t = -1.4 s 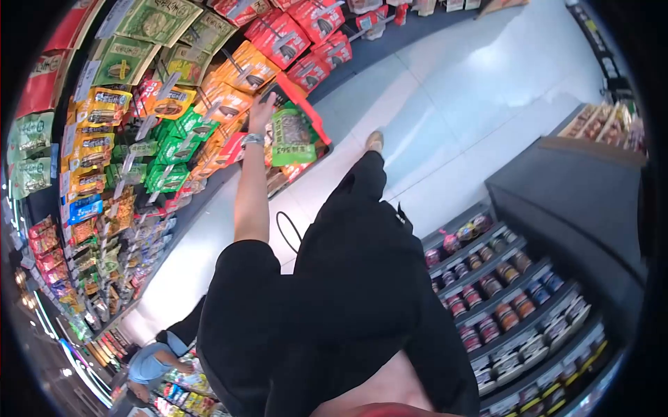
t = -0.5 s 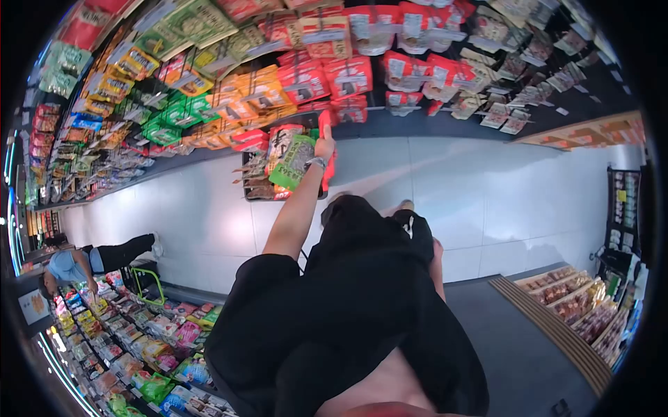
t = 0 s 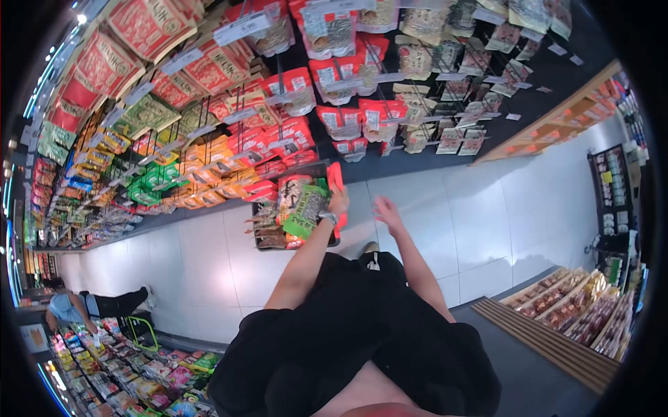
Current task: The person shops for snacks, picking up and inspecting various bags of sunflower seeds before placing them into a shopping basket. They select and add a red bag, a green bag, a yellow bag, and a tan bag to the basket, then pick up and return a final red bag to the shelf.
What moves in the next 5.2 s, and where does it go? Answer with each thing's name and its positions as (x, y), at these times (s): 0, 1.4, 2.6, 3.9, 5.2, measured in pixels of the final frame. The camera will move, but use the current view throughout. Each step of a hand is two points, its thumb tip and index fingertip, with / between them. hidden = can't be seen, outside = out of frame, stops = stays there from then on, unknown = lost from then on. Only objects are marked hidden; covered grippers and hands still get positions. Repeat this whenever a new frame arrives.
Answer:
black shopping basket with red handle: (296, 206) (397, 191) (395, 184) (409, 184) (409, 184)
left hand: (343, 184)/(332, 183) (331, 237)/(333, 238) (330, 180)/(331, 184) (365, 167)/(366, 172) (403, 145)/(407, 146)
right hand: (378, 198)/(378, 198) (471, 176)/(470, 182) (469, 174)/(473, 187) (397, 150)/(397, 150) (420, 156)/(423, 155)

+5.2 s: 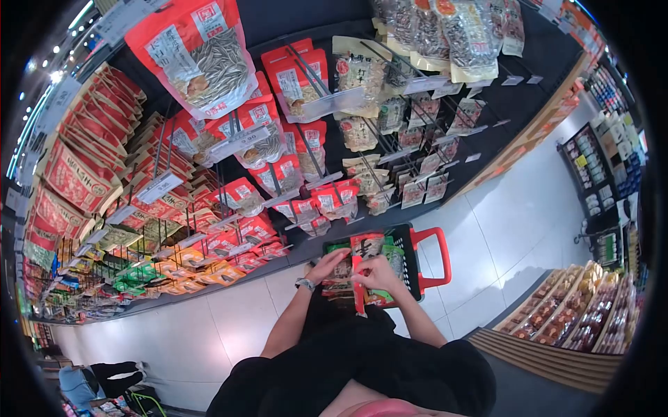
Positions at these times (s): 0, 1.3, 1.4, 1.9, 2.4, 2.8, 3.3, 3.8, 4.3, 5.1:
red and pink sunflower seed bag: (361, 271) (335, 198) (333, 183) (334, 152) (329, 147) (321, 131) (320, 118) (315, 113) stops
left hand: (344, 255)/(351, 251) (311, 224)/(308, 204) (306, 212)/(298, 189) (317, 192)/(301, 166) (316, 191)/(292, 167) (319, 182)/(291, 157) (323, 170)/(295, 150) (329, 261)/(330, 260) (313, 270)/(316, 271) (336, 273)/(337, 268)
right hand: (355, 276)/(359, 272) (330, 223)/(337, 210) (329, 208)/(338, 192) (343, 185)/(348, 166) (345, 179)/(358, 161) (343, 169)/(349, 155) (339, 152)/(340, 145) (343, 245)/(340, 247) (328, 253)/(334, 248) (344, 276)/(351, 263)

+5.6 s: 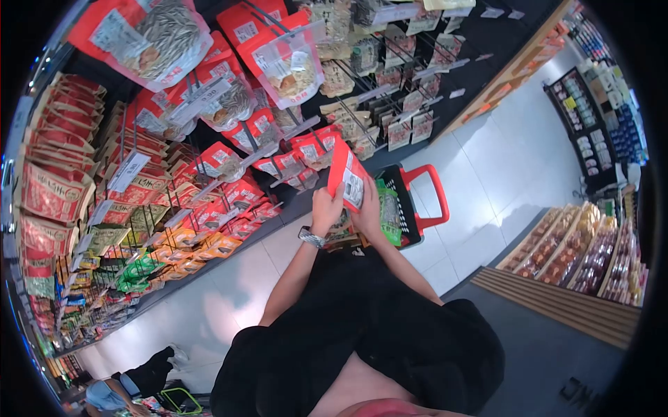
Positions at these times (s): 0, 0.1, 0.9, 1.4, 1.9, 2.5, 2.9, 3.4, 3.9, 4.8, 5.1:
red and pink sunflower seed bag: (348, 177) (346, 171) (331, 154) (295, 97) (295, 100) (294, 97) (296, 96) (293, 74) (285, 64) stops
left hand: (345, 184)/(342, 193) (346, 183)/(342, 191) (333, 191)/(307, 161) (315, 160)/(258, 125) (304, 153)/(259, 124) (297, 159)/(257, 133) (299, 155)/(256, 128) (299, 139)/(263, 119) (317, 215)/(316, 207) (310, 229)/(306, 214) (326, 225)/(326, 215)
right hand: (350, 206)/(367, 177) (355, 197)/(369, 170) (349, 177)/(348, 167) (326, 119)/(326, 108) (325, 119)/(324, 108) (328, 124)/(331, 105) (326, 123)/(329, 107) (318, 119)/(340, 102) (342, 202)/(340, 205) (332, 212)/(329, 217) (340, 209)/(337, 215)

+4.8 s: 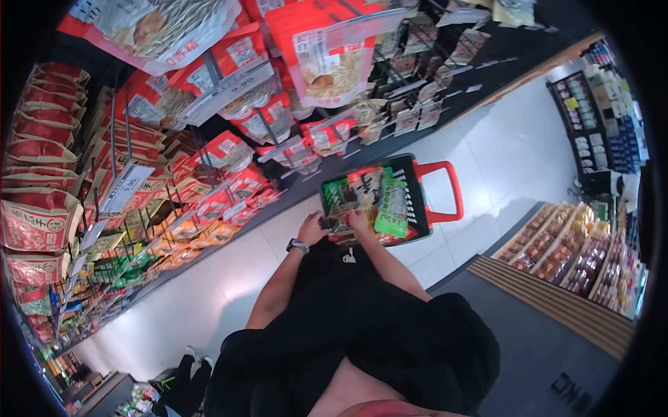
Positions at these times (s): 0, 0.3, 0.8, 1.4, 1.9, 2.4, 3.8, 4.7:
cream and clear sunflower seed bag: (340, 214) (364, 220) (386, 207) (453, 203) (419, 184) (439, 170) (548, 92) (487, 42)
left hand: (331, 229)/(326, 213) (351, 227)/(351, 217) (381, 212)/(375, 220) (446, 222)/(439, 197) (405, 223)/(398, 197) (426, 201)/(418, 177) (528, 98)/(511, 81) (411, 211)/(408, 204)
right hand: (350, 209)/(347, 214) (368, 212)/(364, 218) (386, 239)/(400, 200) (434, 221)/(434, 202) (428, 207)/(425, 188) (438, 195)/(438, 184) (539, 105)/(530, 97) (488, 53)/(488, 48)

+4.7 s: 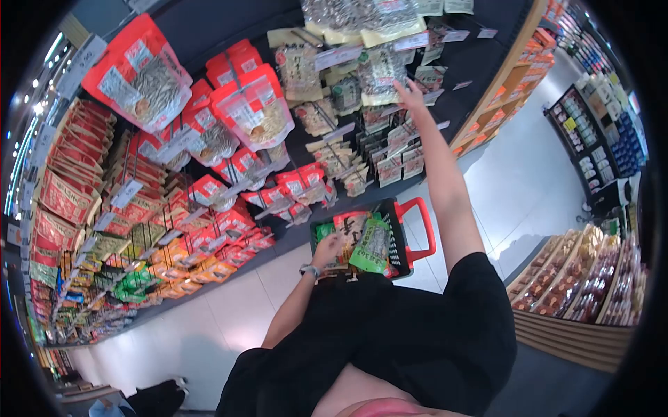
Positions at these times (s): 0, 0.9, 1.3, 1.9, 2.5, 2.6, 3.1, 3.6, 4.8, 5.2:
cream and clear sunflower seed bag: hidden (325, 268) (321, 264) (316, 260) (320, 250) (321, 244) (323, 234) (332, 236) (338, 219) (320, 225)
left hand: (344, 240)/(344, 235) (313, 271)/(313, 274) (299, 266)/(301, 267) (299, 275)/(294, 265) (323, 255)/(318, 256) (325, 246)/(320, 249) (332, 239)/(335, 240) (328, 253)/(324, 243) (356, 249)/(355, 221) (358, 249)/(356, 216)
right hand: (394, 81)/(403, 77) (342, 230)/(344, 236) (329, 259)/(329, 263) (330, 261)/(328, 264) (327, 271)/(334, 255) (327, 276)/(336, 247) (338, 250)/(349, 230) (345, 236)/(344, 234) (366, 217)/(348, 209) unknown

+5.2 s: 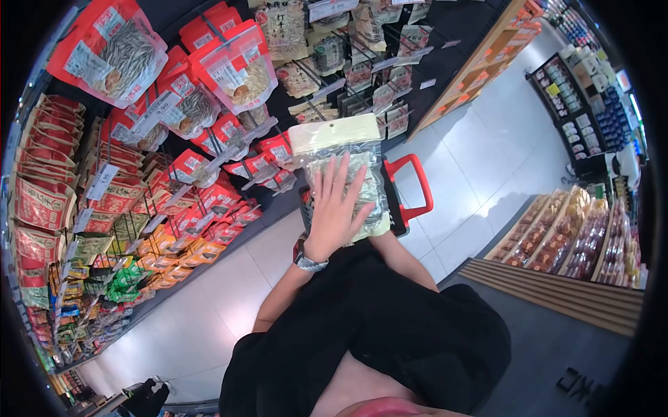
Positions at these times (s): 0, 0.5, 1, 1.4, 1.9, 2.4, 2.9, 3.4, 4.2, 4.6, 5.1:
cream and clear sunflower seed bag: (342, 179) (338, 177) (334, 169) (297, 173) (307, 178) (295, 179) (312, 174) (319, 169) (410, 44) stops
left hand: (375, 207)/(371, 170) (373, 202)/(368, 166) (352, 182)/(338, 150) (276, 182)/(301, 165) (285, 185)/(307, 170) (275, 189)/(294, 175) (277, 181)/(299, 172) (305, 188)/(296, 167) (409, 74)/(390, 57) (408, 62)/(393, 53) (409, 65)/(393, 53)

